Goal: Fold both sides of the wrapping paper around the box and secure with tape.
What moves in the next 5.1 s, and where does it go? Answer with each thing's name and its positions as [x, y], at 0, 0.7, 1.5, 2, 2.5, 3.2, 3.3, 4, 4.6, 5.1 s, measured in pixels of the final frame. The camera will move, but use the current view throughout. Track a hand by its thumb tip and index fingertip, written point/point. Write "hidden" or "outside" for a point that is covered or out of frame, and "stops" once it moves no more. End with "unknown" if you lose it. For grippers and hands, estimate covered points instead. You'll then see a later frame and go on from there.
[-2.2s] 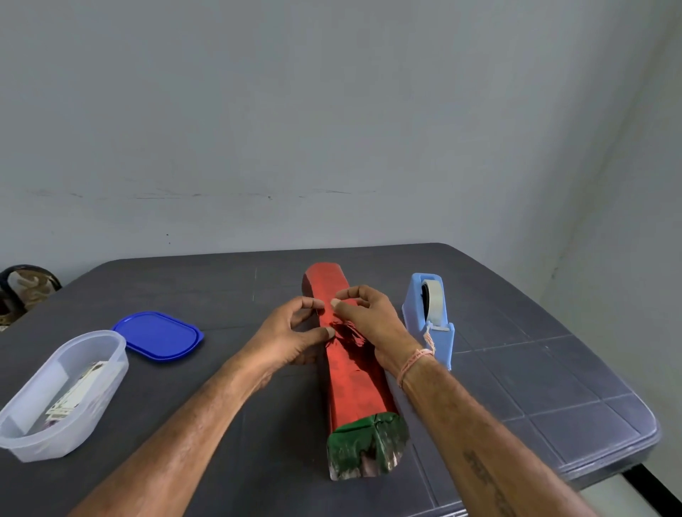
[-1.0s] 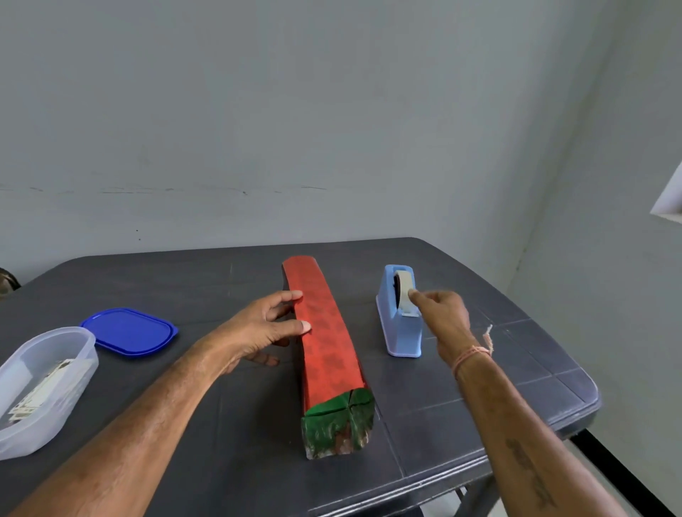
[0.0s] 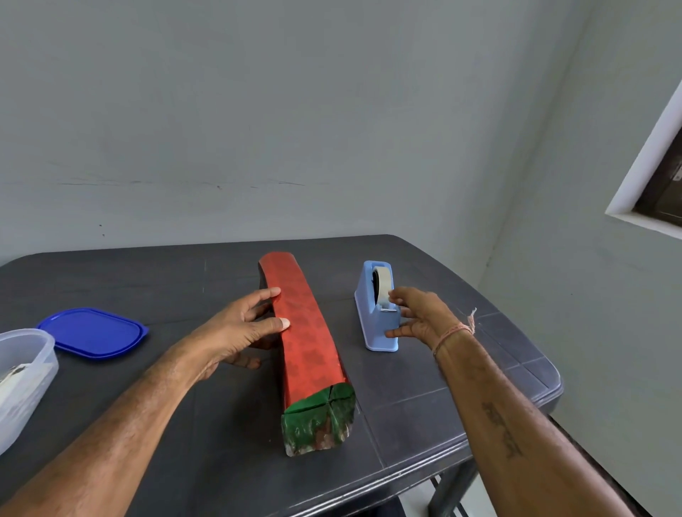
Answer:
piece of clear tape: hidden hidden [389, 312] [386, 331] [319, 287] [284, 300] stops
right hand: [388, 298]/[388, 304] [388, 304]/[392, 311] [389, 314]/[390, 328] [386, 339]/[389, 358] [319, 293]/[320, 300] [281, 302]/[287, 309] [279, 300]/[286, 312] [280, 305]/[292, 309] [277, 308]/[292, 305] [279, 306]/[295, 289]

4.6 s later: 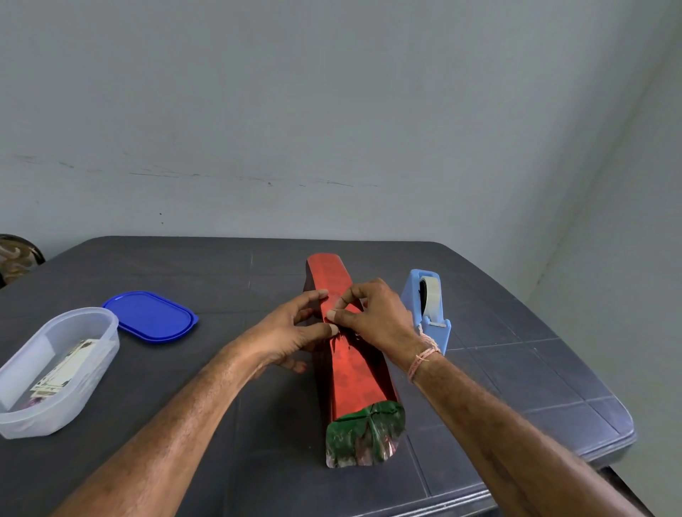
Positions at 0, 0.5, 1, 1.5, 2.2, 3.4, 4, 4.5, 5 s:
piece of clear tape: hidden hidden hidden hidden hidden [435, 324] [438, 330] [437, 336] [409, 303]
right hand: [325, 311]/[339, 310] [327, 309]/[343, 293] [321, 298]/[344, 293] [320, 297]/[343, 293] [444, 311]/[443, 327] [437, 325]/[441, 330] [438, 335]/[438, 346] [435, 338]/[432, 348] [410, 304]/[406, 324]

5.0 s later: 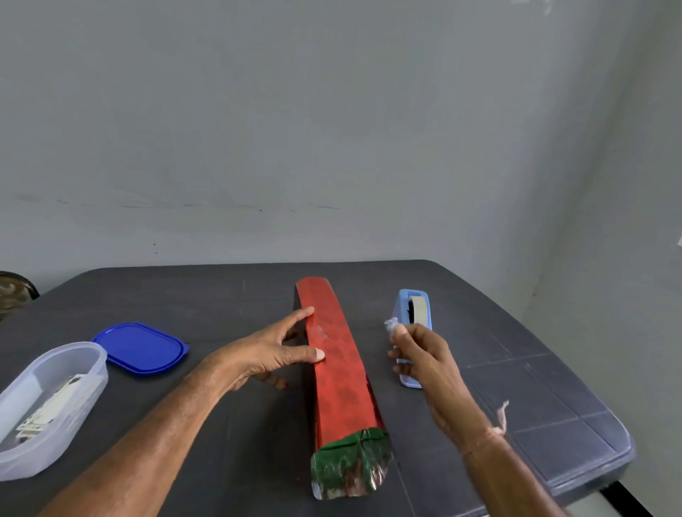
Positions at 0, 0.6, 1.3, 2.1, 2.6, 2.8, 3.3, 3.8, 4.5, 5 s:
piece of clear tape: [392, 325] [322, 323] [324, 330] [327, 344] [318, 353] [320, 356] [322, 363] [320, 371] [325, 361] [328, 399]
left hand: [328, 353]/[315, 303] [328, 359]/[311, 302] [324, 362]/[319, 332] [333, 378]/[318, 326] [332, 379]/[316, 326] [332, 381]/[318, 327] [330, 383]/[318, 328] [333, 387]/[320, 332] [334, 382]/[320, 326] [316, 325]/[322, 330]
right hand: [393, 326]/[391, 346] [328, 323]/[330, 329] [331, 328]/[331, 334] [325, 337]/[342, 349] [312, 355]/[336, 359] [313, 361]/[335, 360] [329, 356]/[349, 349] [377, 332]/[384, 336] [318, 359]/[352, 351] [337, 314]/[347, 320]

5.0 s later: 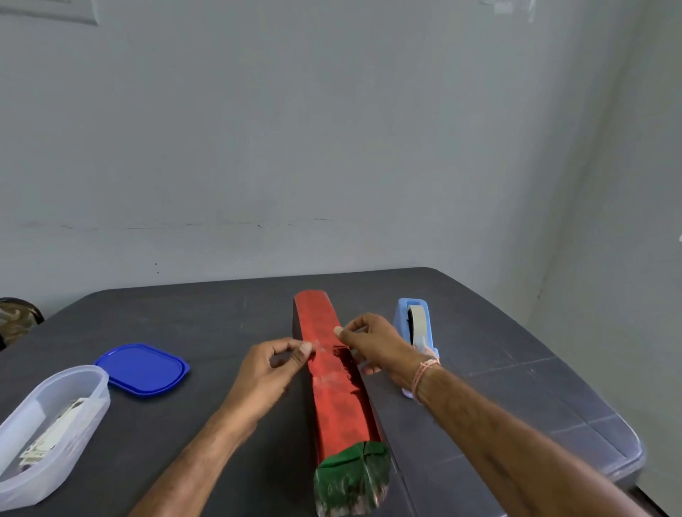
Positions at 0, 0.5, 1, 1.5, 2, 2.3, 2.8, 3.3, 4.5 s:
box wrapped in red foil paper: [337, 399] [338, 401] [340, 413] [339, 413] [340, 418] [340, 418] [339, 418] [340, 422] [342, 414]
piece of clear tape: hidden hidden hidden hidden hidden [422, 347] [426, 360] [428, 362] [341, 322]
left hand: [313, 340]/[320, 345] [320, 355]/[314, 333] [314, 343]/[315, 327] [313, 344]/[313, 327] [313, 343]/[313, 327] [312, 343]/[313, 327] [312, 343]/[313, 326] stops
right hand: [335, 328]/[345, 333] [333, 342]/[345, 343] [347, 346]/[356, 350] [422, 342]/[430, 353] [421, 344]/[427, 350] [424, 349]/[427, 356] [423, 363]/[424, 377] [426, 367]/[424, 379] [345, 320]/[348, 333]

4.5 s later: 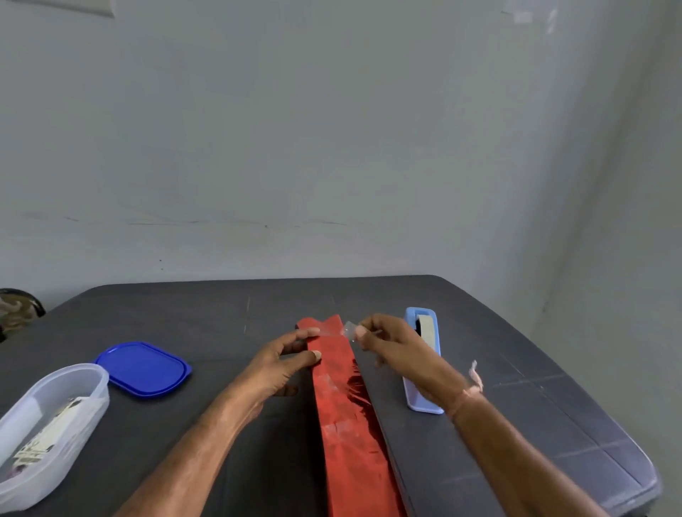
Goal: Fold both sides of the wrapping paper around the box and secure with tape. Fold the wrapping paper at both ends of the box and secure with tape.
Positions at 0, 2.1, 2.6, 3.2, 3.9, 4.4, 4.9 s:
box wrapped in red foil paper: [348, 426] [348, 424] [347, 422] [347, 421] [348, 423] [356, 415] [349, 361]
piece of clear tape: [351, 330] [315, 344] [324, 342] [327, 346] [328, 342] hidden hidden
left hand: [321, 350]/[322, 328] [320, 352]/[319, 331] [319, 351]/[318, 332] [320, 350]/[318, 331] [321, 348]/[286, 343] [329, 347]/[298, 346] [341, 326]/[305, 286]
right hand: [355, 328]/[357, 342] [323, 340]/[341, 328] [326, 338]/[344, 338] [330, 343]/[348, 320] [305, 394]/[333, 345] [356, 361]/[357, 337] [365, 330]/[365, 301]

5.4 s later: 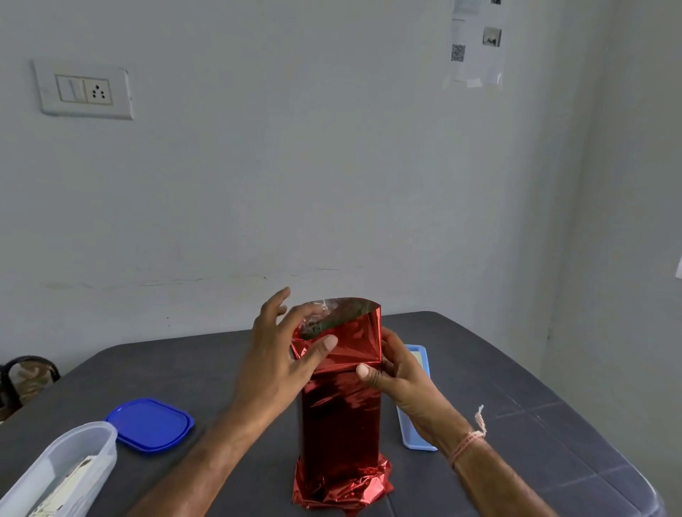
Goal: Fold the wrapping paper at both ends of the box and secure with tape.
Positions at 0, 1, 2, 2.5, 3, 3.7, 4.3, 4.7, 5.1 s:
left hand: [335, 340]/[323, 306] [345, 333]/[298, 265] [332, 397]/[333, 339] [315, 417]/[334, 373] [325, 374]/[324, 360] [335, 338]/[332, 328] [330, 317]/[330, 325] [326, 298]/[328, 321] [341, 311]/[336, 320]
right hand: [354, 367]/[362, 329] [358, 377]/[369, 335] [351, 414]/[363, 332] [366, 416]/[344, 350] [374, 426]/[345, 357] [373, 428]/[341, 359] [369, 431]/[340, 360] stops

